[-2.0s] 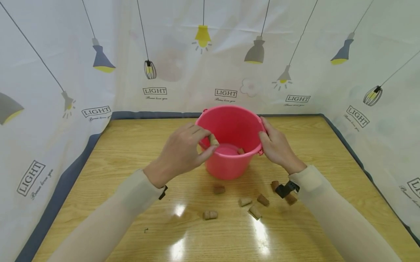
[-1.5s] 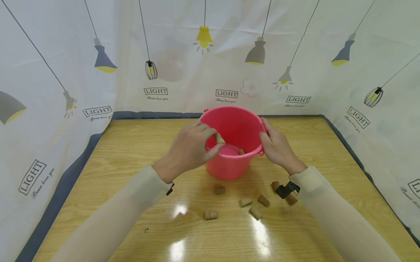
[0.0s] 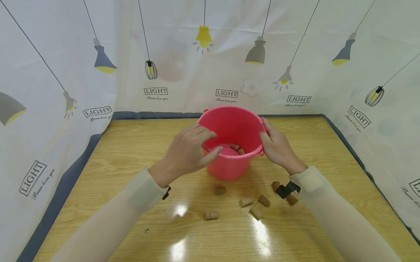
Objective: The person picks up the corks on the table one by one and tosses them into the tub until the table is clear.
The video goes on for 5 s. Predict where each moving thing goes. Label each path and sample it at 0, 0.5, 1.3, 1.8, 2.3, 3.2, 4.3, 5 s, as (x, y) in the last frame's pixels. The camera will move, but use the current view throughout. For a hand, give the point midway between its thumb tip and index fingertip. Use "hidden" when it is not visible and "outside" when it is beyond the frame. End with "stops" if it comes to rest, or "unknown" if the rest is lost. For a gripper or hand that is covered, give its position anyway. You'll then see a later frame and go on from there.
left hand: (219, 143) (215, 146) (212, 156) (211, 164) (212, 170) (213, 181) (214, 203) (211, 210)

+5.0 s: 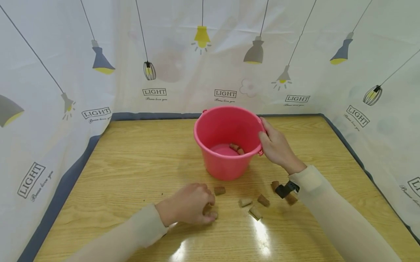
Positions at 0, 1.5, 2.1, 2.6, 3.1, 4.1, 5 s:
pale cork: (212, 215) (211, 210) (210, 200) (212, 193) (213, 187) (214, 173) (216, 156)
left hand: (210, 211) (210, 209) (211, 201) (212, 193) (216, 187) (219, 173) (219, 157)

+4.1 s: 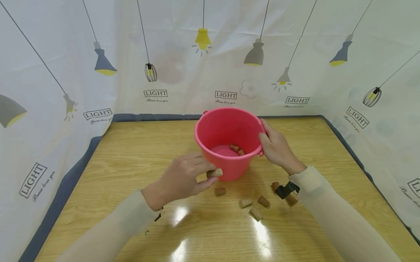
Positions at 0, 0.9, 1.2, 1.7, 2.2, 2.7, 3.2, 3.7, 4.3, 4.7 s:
pale cork: (215, 173) (217, 156) (218, 152) (220, 144) (221, 142) (223, 143) hidden hidden hidden hidden
left hand: (219, 173) (220, 158) (221, 154) (222, 147) (224, 144) (225, 144) (224, 143) (223, 146) (222, 154) (221, 159)

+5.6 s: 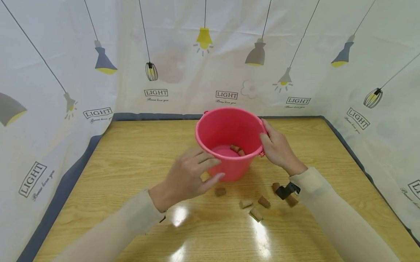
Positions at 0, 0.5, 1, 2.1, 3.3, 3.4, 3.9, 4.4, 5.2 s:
left hand: (224, 166) (223, 171) (222, 178) (221, 185) (222, 191) (222, 192) (222, 190) (222, 187) (222, 183)

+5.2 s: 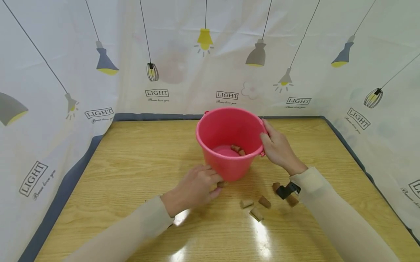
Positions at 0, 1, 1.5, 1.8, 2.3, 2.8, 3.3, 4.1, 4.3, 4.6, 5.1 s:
brown cork: (222, 184) (224, 178) (224, 171) (223, 165) (223, 154) (223, 144) (224, 141) (224, 140) (225, 151) stops
left hand: (223, 183) (225, 179) (225, 172) (225, 166) (223, 155) (222, 147) (224, 144) (225, 142) (225, 141) (224, 139) (220, 131)

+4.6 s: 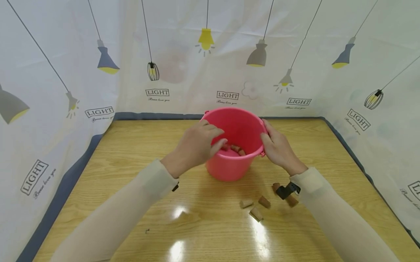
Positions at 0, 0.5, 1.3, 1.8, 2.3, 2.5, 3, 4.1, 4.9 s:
left hand: (225, 139) (221, 131) (212, 120) (210, 121) (206, 123) stops
right hand: (258, 124) (257, 124) (257, 124) (257, 124) (257, 124) (258, 124) (257, 124) (273, 132) (275, 151)

